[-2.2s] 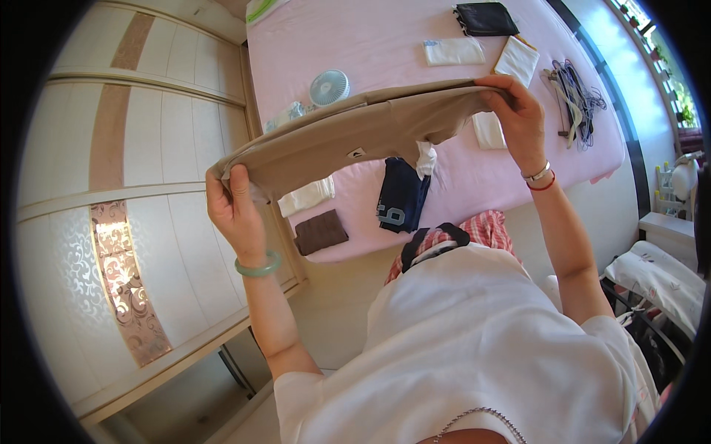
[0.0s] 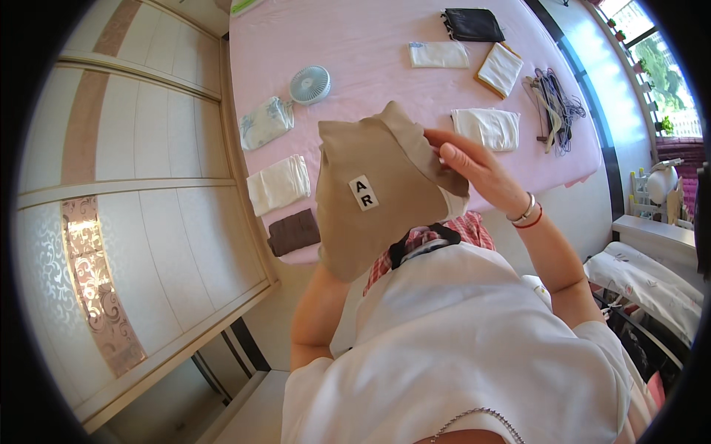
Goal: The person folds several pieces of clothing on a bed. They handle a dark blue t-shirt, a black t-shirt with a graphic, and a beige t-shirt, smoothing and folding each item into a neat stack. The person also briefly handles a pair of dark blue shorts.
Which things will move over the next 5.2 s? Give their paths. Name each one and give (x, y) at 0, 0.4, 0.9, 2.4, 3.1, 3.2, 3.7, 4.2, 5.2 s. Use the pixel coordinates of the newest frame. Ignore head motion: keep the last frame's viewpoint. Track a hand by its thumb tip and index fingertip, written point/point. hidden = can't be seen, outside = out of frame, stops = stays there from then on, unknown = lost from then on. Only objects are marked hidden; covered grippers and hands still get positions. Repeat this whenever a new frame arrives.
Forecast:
beige t-shirt with AR patch: (378, 189) (392, 200) (393, 203) (372, 67) (386, 125) (387, 125) (386, 123) (387, 123) (383, 111)
left hand: (403, 205)/(364, 154) (412, 236)/(383, 179) (409, 227)/(388, 182) (332, 60)/(327, 67) (364, 142)/(362, 144) (365, 136)/(361, 138) (351, 124)/(347, 122) (384, 139)/(382, 122) (357, 85)/(360, 84)
right hand: (444, 147)/(423, 144) (449, 139)/(439, 138) (460, 134)/(455, 127) (414, 54)/(409, 51) (418, 135)/(420, 137) (414, 129)/(421, 134) (415, 121)/(419, 110) (387, 132)/(382, 115) (401, 84)/(398, 81)

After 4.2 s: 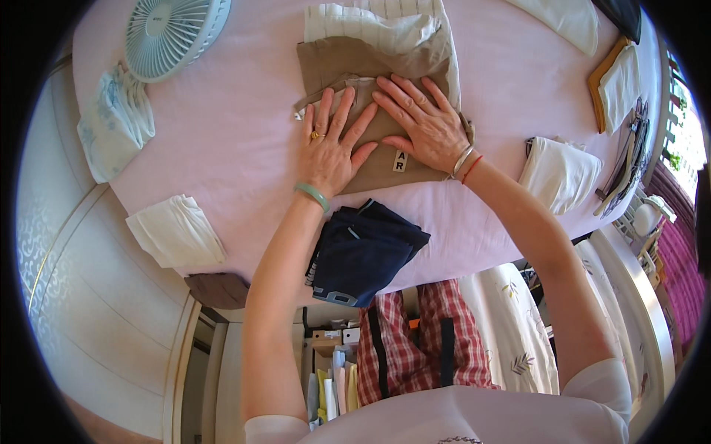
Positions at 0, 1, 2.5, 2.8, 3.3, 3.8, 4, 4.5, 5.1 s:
beige t-shirt with AR patch: (383, 105) (396, 116) (404, 121) (394, 117) (407, 123) (394, 124) (398, 123) (390, 122) (386, 123)
left hand: (373, 146)/(375, 107) (317, 11)/(329, 8) (392, 4)/outside (357, 119)/(373, 98) (405, 78)/(408, 66) (400, 63)/(405, 50) (421, 49)/(424, 39) (372, 110)/(386, 76) (294, 164)/(305, 138)
right hand: (385, 139)/(378, 92) (468, 43)/(464, 32) (476, 30)/(481, 12) (447, 108)/(438, 81) (466, 30)/(480, 37) (463, 17)/(443, 4) (430, 73)/(433, 52) (401, 129)/(386, 75) (485, 128)/(474, 101)

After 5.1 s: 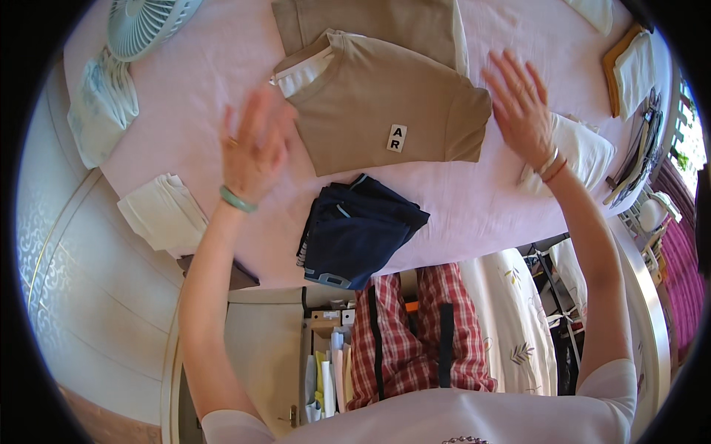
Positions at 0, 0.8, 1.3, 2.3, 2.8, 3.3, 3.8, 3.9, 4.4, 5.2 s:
beige t-shirt with AR patch: (380, 89) (375, 29) (365, 19) (366, 22) (365, 21) (359, 91) (259, 223) (258, 245) (250, 232) (265, 216)
left hand: (280, 135)/(289, 105) (284, 51)/(285, 56) (271, 25)/(264, 29) (348, 8)/outside (311, 0)/(278, 9) (305, 105)/(292, 107) (203, 249)/(191, 242) (207, 267)/(195, 262) (202, 262)/(182, 259) (241, 236)/(217, 222)
right hand: (492, 98)/(478, 66) (475, 35)/(476, 47) (446, 2)/(472, 4) (386, 6)/outside outside (403, 77)/(406, 74) (284, 243)/(294, 224) (277, 263)/(289, 249) (267, 253)/(275, 227) (261, 243)/(240, 225)

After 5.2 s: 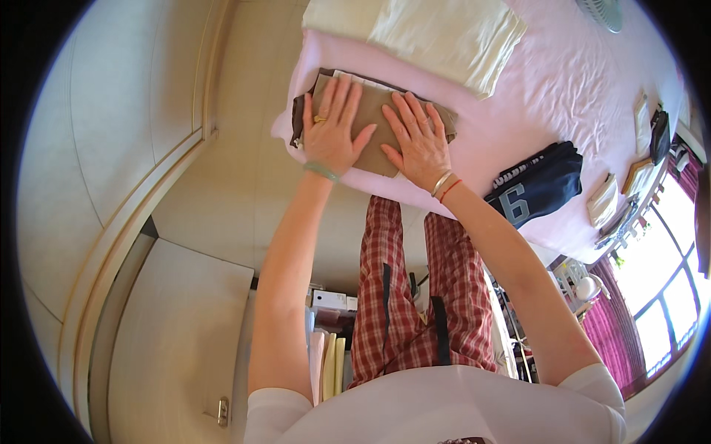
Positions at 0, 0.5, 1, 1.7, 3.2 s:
beige t-shirt with AR patch: (375, 124) (361, 127) (376, 160) (520, 24) (501, 36)
dark brown folded garment: (299, 118) (298, 110) (320, 123) outside outside
left hand: (370, 121)/(357, 83) (349, 166)/(339, 158) (377, 174)/(381, 160) (578, 39)/(551, 19) (461, 186)/(477, 175)
right hand: (384, 146)/(388, 107) (393, 128)/(406, 88) (458, 164)/(423, 150) (618, 76)/(617, 50) (553, 183)/(571, 176)

